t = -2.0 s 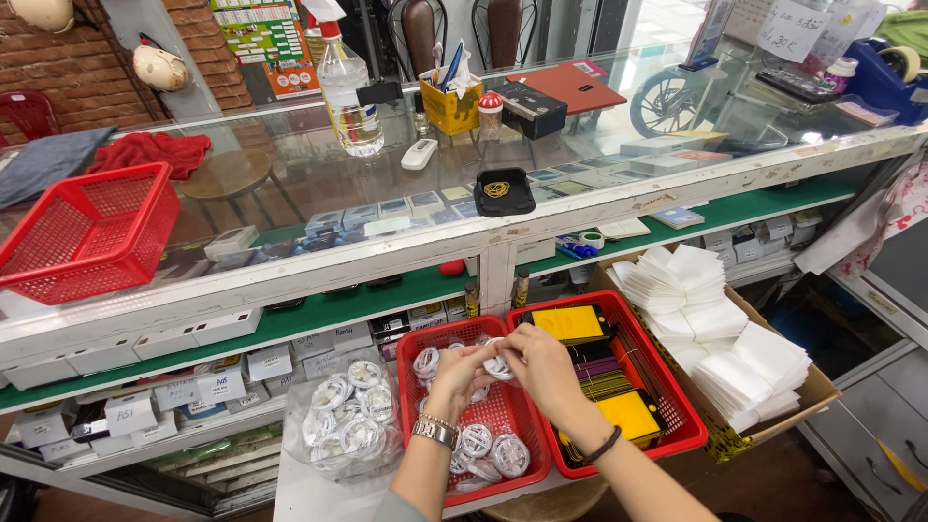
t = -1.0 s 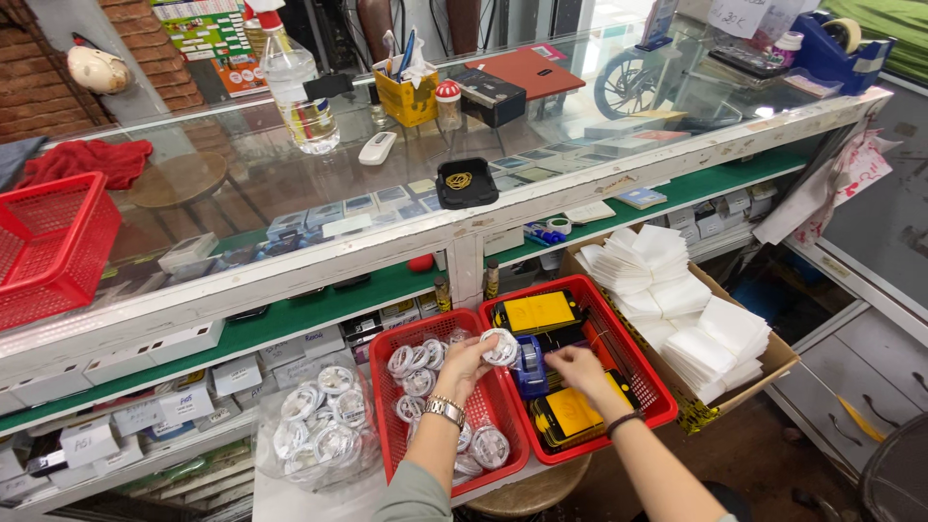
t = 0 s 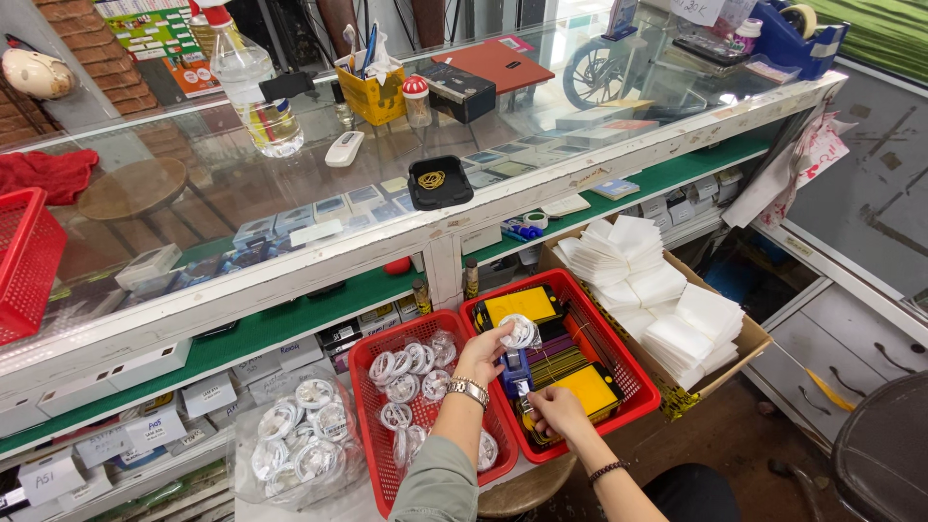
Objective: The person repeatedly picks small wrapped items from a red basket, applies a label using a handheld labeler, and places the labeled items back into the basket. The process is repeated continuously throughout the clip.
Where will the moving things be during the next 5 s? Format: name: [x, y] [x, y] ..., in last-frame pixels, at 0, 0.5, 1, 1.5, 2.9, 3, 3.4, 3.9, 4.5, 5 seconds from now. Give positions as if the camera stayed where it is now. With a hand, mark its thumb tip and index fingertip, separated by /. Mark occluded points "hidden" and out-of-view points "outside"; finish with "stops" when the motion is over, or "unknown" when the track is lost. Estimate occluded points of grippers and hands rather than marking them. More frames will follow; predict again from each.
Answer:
coiled white cable in clear wrapper: [516, 332] [503, 341] [500, 352] [484, 352] [477, 381] [476, 384] [476, 391] [476, 390] [463, 367] [433, 387]
left hand: [520, 310]/[517, 320] [508, 319]/[508, 327] [499, 338]/[501, 336] [480, 346]/[483, 340] [471, 372]/[476, 374] [468, 374]/[473, 377] [472, 379]/[472, 384] [465, 376]/[465, 382] [450, 357]/[459, 356] [420, 386]/[422, 380]
right hand: [524, 389]/[527, 404] [501, 411]/[509, 422] [520, 366]/[518, 371] [496, 356]/[503, 364] [479, 383]/[496, 394] [479, 386]/[494, 397] [487, 394]/[499, 400] [489, 392]/[503, 374] [475, 358]/[479, 347] [456, 384]/[456, 366]

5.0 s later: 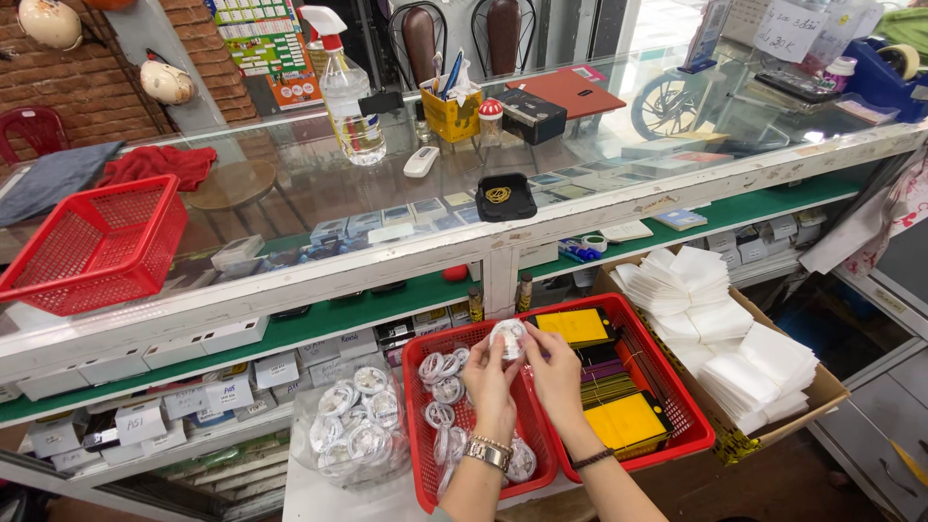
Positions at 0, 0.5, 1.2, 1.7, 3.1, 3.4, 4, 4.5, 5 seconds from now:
coiled white cable in clear wrapper: [508, 338] [470, 353] hidden hidden hidden hidden hidden hidden hidden
coiled white cable in clear wrapper: hidden hidden hidden [444, 367] [510, 354] [514, 359] [498, 362] [522, 384] [523, 372]
left hand: [497, 334]/[498, 331] [466, 349]/[459, 336] [339, 394]/[332, 371] [449, 358]/[451, 349] [516, 351]/[513, 329] [506, 342]/[515, 341] [488, 334]/[501, 337] [523, 370]/[531, 369] [524, 357]/[532, 356]
right hand: [529, 337]/[529, 324] [479, 343]/[471, 337] [419, 430]/[431, 419] [457, 355]/[444, 341] [511, 336]/[501, 337] [531, 329]/[526, 323] [513, 373]/[502, 356] [523, 348]/[511, 344] [521, 338]/[512, 335]

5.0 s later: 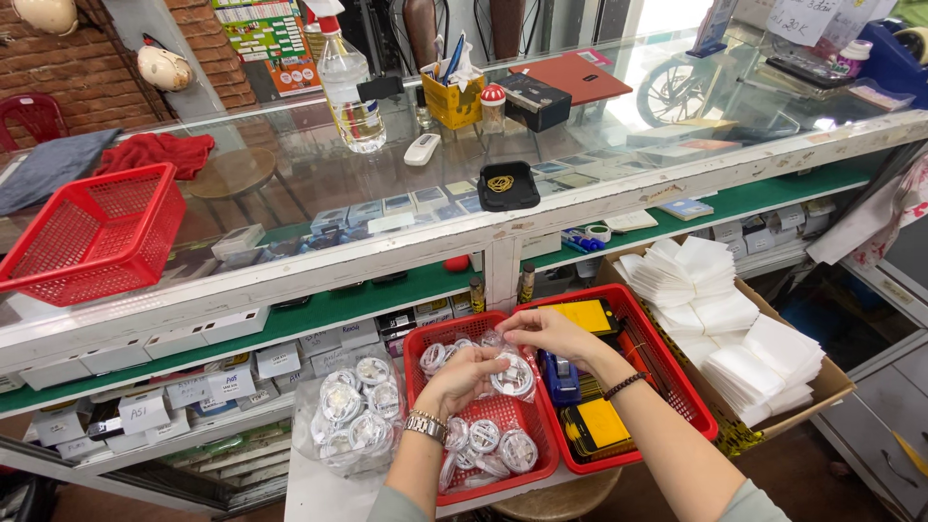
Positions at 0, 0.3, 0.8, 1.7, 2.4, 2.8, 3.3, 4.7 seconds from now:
coiled white cable in clear wrapper: [510, 374] [502, 353] [494, 342] [520, 331] [566, 333] [564, 331] [561, 332] [545, 340]
left hand: [512, 359]/[520, 358] [499, 335]/[511, 332] [489, 327]/[501, 317] [519, 325]/[524, 328] [574, 321]/[572, 329] [572, 319]/[567, 331] [569, 319]/[565, 329] [550, 344]/[550, 341]
right hand: [509, 339]/[501, 335] [508, 332]/[509, 331] [508, 362]/[504, 344] [583, 307]/[581, 307] [568, 352]/[572, 369] [575, 373]/[583, 381] [573, 387]/[581, 389] [554, 341]/[568, 343]

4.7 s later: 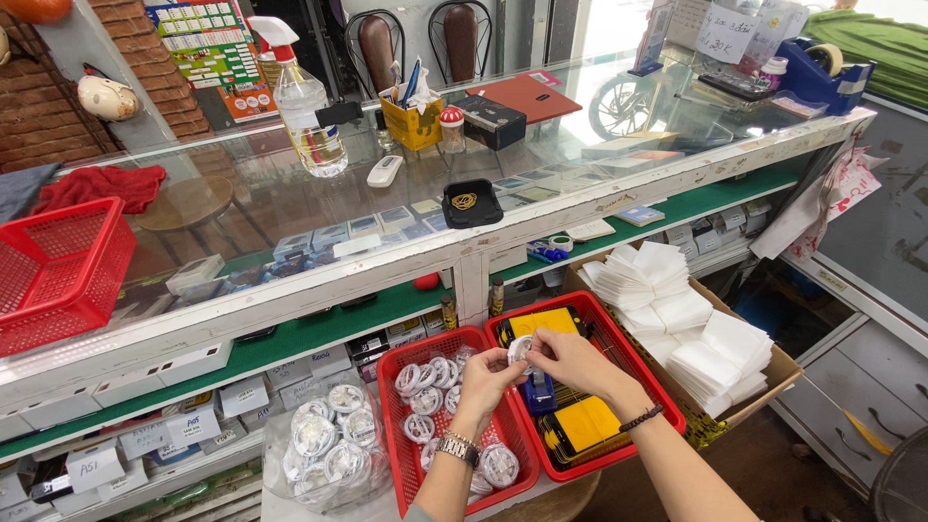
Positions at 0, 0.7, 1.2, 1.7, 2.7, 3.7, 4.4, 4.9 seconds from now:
coiled white cable in clear wrapper: [521, 355] [516, 359] [514, 355] [459, 363] hidden hidden hidden hidden
coiled white cable in clear wrapper: hidden hidden hidden hidden hidden [444, 380] [484, 381] [490, 376]
left hand: [526, 359]/[526, 356] [514, 352]/[520, 355] [509, 347]/[516, 350] [453, 356]/[462, 352] [309, 409]/[282, 384] [431, 359]/[439, 360] [478, 368]/[481, 350] [476, 358]/[486, 348]
right hand: [530, 355]/[543, 356] [521, 360]/[534, 351] [525, 353]/[532, 329] [467, 360]/[477, 330] [411, 397]/[410, 380] [449, 382]/[443, 359] [493, 349]/[485, 352] [497, 361]/[489, 348]

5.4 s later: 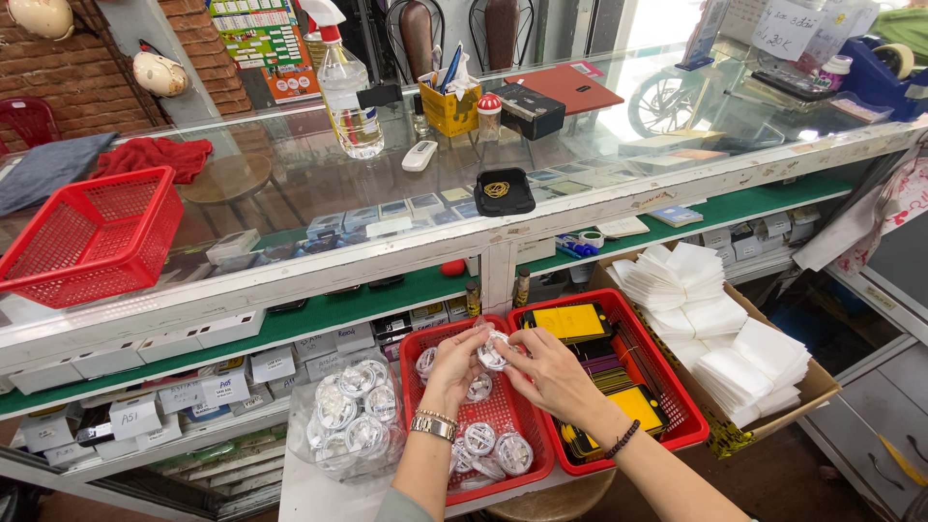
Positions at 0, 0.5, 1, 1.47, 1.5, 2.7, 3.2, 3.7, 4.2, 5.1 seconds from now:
coiled white cable in clear wrapper: [493, 349] [511, 362] [509, 357] [500, 347] [501, 346] [558, 342] [554, 343] [550, 350] [552, 359] [545, 357]
left hand: [488, 324]/[495, 319] [510, 356]/[502, 326] [508, 341]/[514, 341] [499, 330]/[506, 327] [502, 329]/[507, 325] [567, 317]/[567, 328] [563, 320]/[562, 328] [552, 332]/[551, 331] [555, 355]/[553, 344] [556, 352]/[548, 343]
right hand: [511, 371]/[498, 342] [528, 338]/[511, 312] [516, 354]/[516, 346] [518, 376]/[503, 348] [519, 375]/[505, 348] [563, 368]/[576, 386] [561, 385]/[569, 390] [565, 359]/[564, 365] [563, 360]/[565, 367] [552, 358]/[565, 359]

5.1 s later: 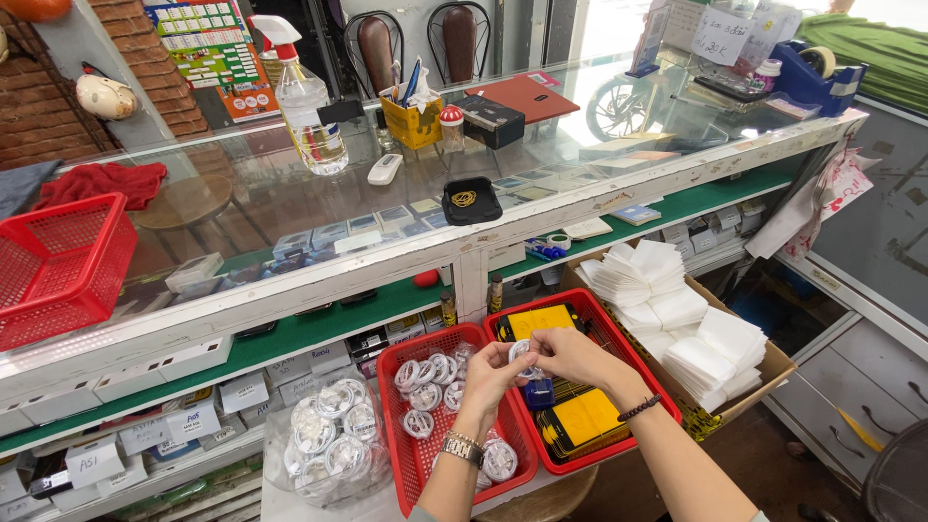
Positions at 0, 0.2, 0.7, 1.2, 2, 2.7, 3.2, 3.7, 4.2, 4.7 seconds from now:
coiled white cable in clear wrapper: [523, 358] [524, 359] [515, 356] [493, 347] [447, 351] [276, 400] hidden hidden hidden hidden
coiled white cable in clear wrapper: [455, 396] [455, 396] [455, 396] [455, 396] [455, 396] [455, 396] [449, 384] [435, 361] [448, 348] [478, 350]
left hand: [533, 352]/[525, 345] [525, 353]/[525, 348] [507, 342]/[508, 336] [484, 334]/[480, 330] [445, 346]/[445, 342] [280, 392]/[267, 377] [323, 357]/[303, 349] [432, 345]/[439, 350] [448, 334]/[453, 326] [478, 332]/[474, 332]
right hand: [530, 358]/[542, 359] [525, 359]/[539, 364] [520, 357]/[528, 340] [507, 352]/[512, 328] [464, 328]/[454, 329] [424, 324]/[414, 331] [433, 385]/[430, 384] [448, 384]/[435, 363] [506, 340]/[508, 334] [504, 312]/[499, 309]

